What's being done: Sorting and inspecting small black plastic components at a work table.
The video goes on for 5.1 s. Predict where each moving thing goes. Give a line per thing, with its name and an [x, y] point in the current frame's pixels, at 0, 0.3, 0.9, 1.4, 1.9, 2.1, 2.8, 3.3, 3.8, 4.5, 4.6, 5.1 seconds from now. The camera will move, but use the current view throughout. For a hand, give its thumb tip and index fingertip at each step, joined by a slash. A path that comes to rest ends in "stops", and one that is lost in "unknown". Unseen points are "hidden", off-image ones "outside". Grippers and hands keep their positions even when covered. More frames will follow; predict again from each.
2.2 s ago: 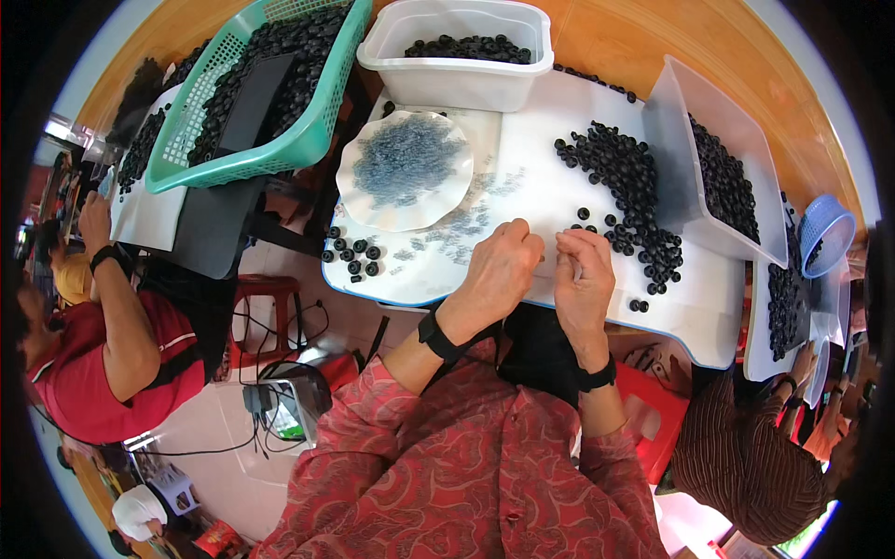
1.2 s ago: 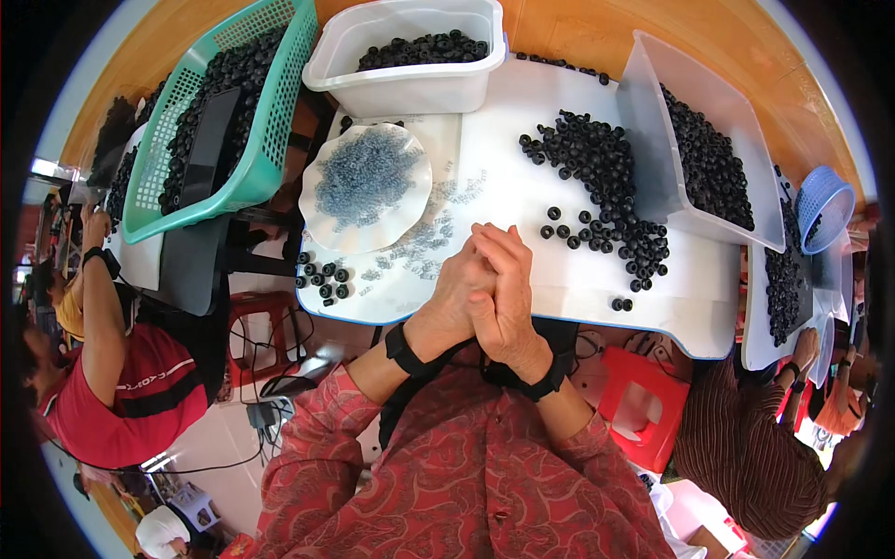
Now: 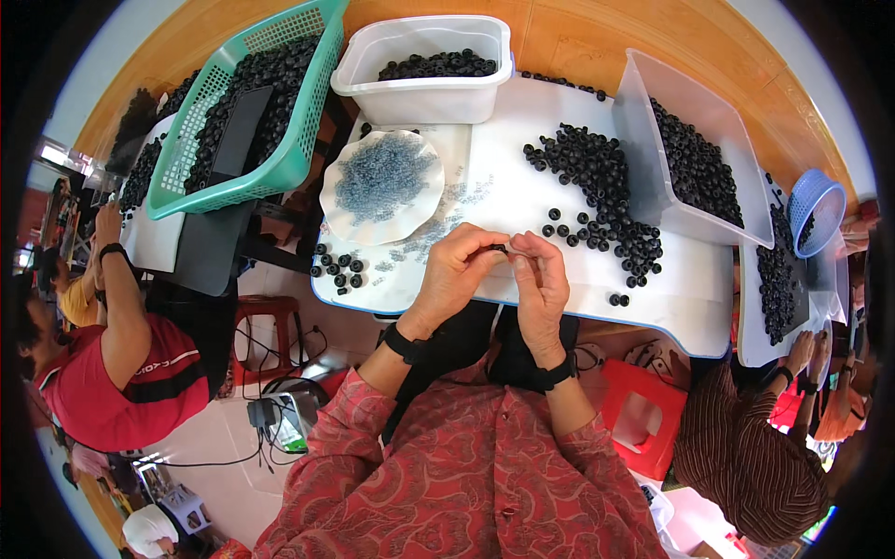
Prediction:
round black plastic component: [498, 249] [500, 251] [502, 255] [505, 247] [503, 253] [500, 254] [501, 269] [498, 166] hidden hidden hidden hidden
left hand: [499, 256]/[505, 239] [497, 258]/[505, 241] [496, 262]/[504, 245] [502, 255]/[507, 243] [494, 238]/[504, 254] [490, 236]/[503, 253] [497, 255]/[506, 264] [495, 151]/[497, 166] [443, 50]/[455, 63] [566, 300]/[577, 277] [573, 308]/[585, 287] [583, 327]/[588, 325]
right hand: [520, 260]/[527, 236] [512, 261]/[516, 247] [514, 261]/[517, 251] [516, 259]/[518, 247] [514, 261]/[513, 244] [511, 261]/[511, 249] [510, 272]/[511, 268] [517, 278]/[519, 274] [515, 286]/[516, 275] [622, 312]/[607, 242] [649, 320]/[629, 242] [677, 334]/[655, 255]

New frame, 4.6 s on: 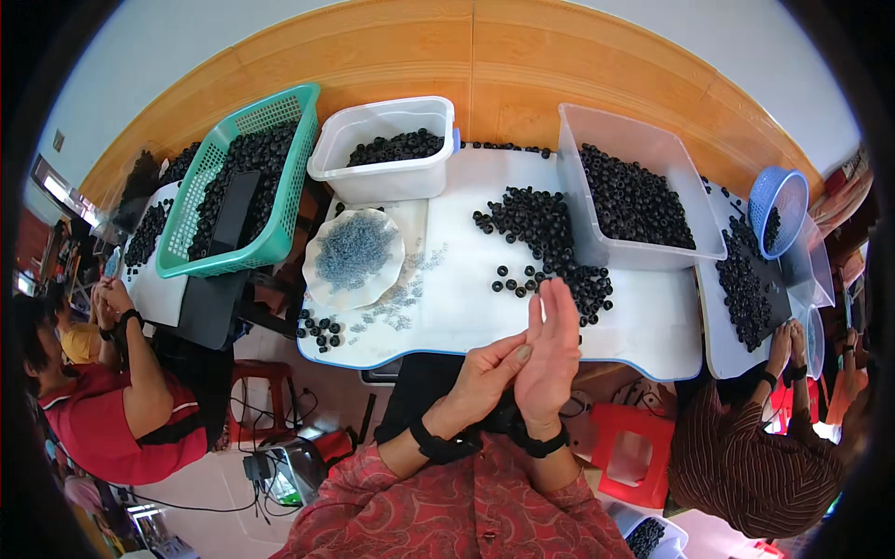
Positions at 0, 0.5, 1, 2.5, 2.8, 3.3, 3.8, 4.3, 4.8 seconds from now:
left hand: [523, 351]/[535, 332] [536, 367]/[543, 365] [536, 369]/[538, 359] [499, 302]/[497, 294] [490, 222]/[487, 202] [515, 230]/[510, 208] [521, 251]/[524, 231] [530, 263]/[535, 242] [498, 216]/[504, 193]
right hand: [581, 349]/[563, 284] [613, 357]/[590, 291] [625, 350]/[574, 300] [566, 339]/[583, 324] [560, 342]/[587, 322] [565, 341]/[587, 318] [562, 338]/[569, 327] [562, 336]/[569, 327] [560, 330]/[569, 322]

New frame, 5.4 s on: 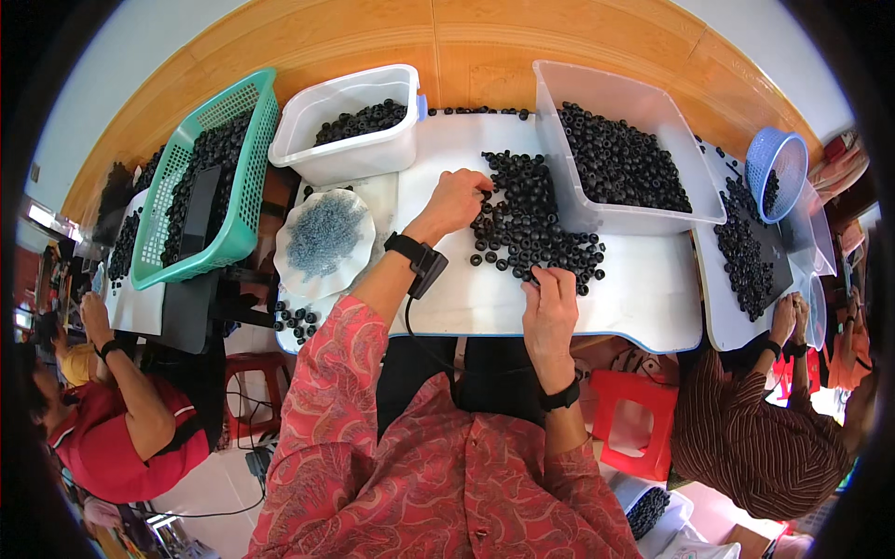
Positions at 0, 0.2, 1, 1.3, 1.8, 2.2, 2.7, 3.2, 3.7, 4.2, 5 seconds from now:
round black plastic component: hidden hidden [496, 212] [490, 203] [498, 250] [485, 307] [479, 314] [464, 307] [456, 307] stops
small black plastic insert: hidden hidden hidden hidden hidden hidden hidden [487, 307] [489, 295] [495, 287] hidden
left hand: [473, 196]/[490, 188] [482, 203]/[494, 196] [492, 222]/[495, 209] [490, 213]/[492, 204] [482, 245]/[493, 236] [480, 311]/[486, 295] [475, 320]/[479, 303] [457, 314]/[464, 295] [448, 312]/[457, 294] stops
right hand: [531, 285]/[538, 270] [530, 283]/[538, 267] [529, 287]/[543, 266] [530, 287]/[543, 266] [538, 289]/[543, 268] [499, 310]/[496, 300] [493, 310]/[489, 309] [494, 309]/[488, 297] [493, 303]/[494, 286] [501, 294]/[501, 274] [499, 277]/[497, 268]

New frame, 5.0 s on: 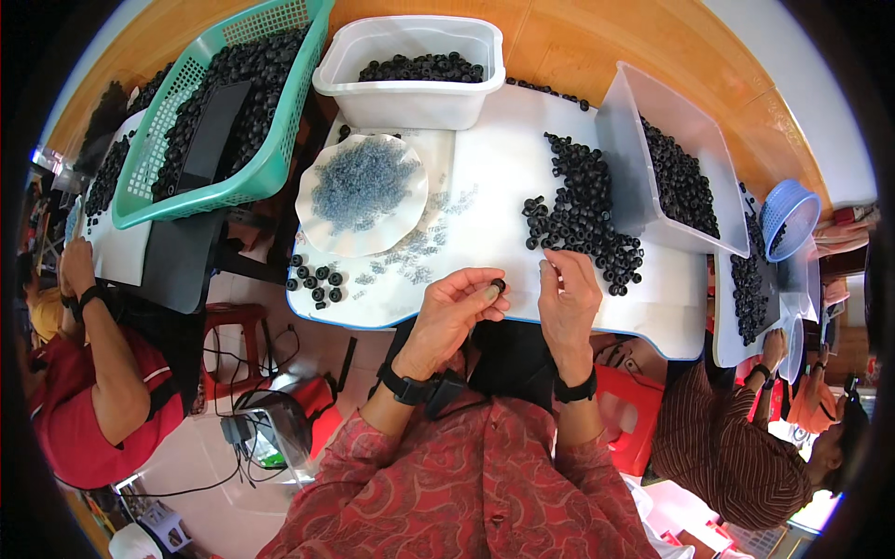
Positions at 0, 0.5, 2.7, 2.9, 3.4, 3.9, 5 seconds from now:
round black plastic component: [498, 285] [498, 285] [497, 284] [496, 284] [493, 283] [485, 285] [474, 282]
left hand: [490, 289]/[501, 273] [491, 288]/[501, 272] [487, 287]/[500, 271] [487, 287]/[500, 271] [483, 287]/[497, 270] [475, 286]/[488, 273] [462, 284]/[476, 269]
right hand: [550, 264]/[550, 254] [539, 224]/[535, 211] [547, 257]/[547, 251] [544, 255]/[542, 248] [537, 263]/[536, 256] [498, 279]/[496, 277] [494, 227]/[487, 212]

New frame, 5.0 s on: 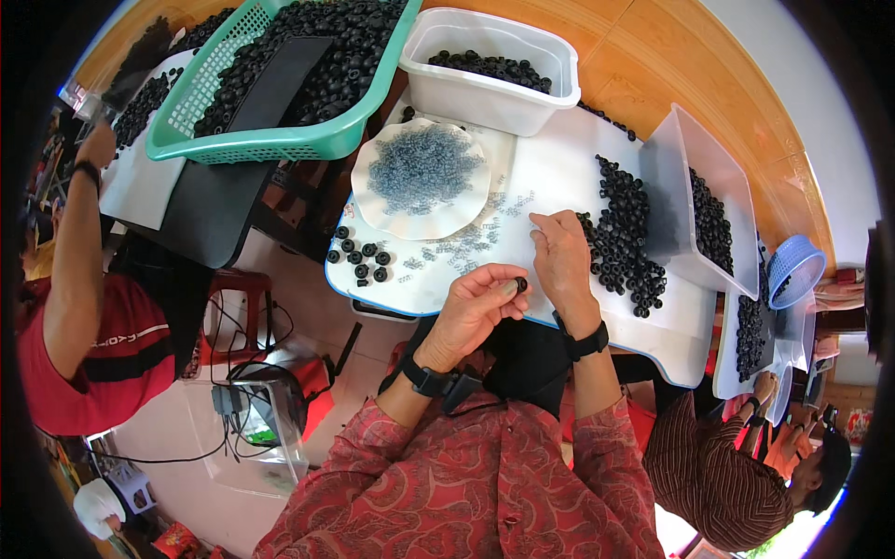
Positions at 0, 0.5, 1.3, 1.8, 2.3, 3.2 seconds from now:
right hand: [540, 235]/[536, 220] [544, 230]/[543, 225] [539, 290]/[541, 284] [541, 299]/[544, 285] [538, 300]/[542, 282] [579, 298]/[586, 292]

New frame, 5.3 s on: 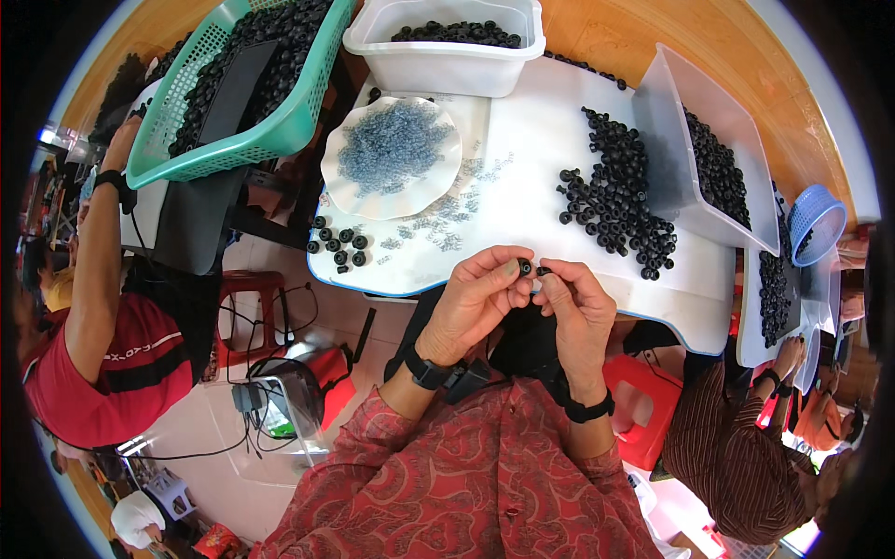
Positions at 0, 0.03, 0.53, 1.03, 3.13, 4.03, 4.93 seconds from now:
right hand: [547, 277]/[544, 264] [547, 278]/[544, 264] [544, 280]/[541, 267] [542, 284]/[542, 268] [540, 286]/[541, 272] [535, 284]/[536, 276] [528, 274]/[530, 262]

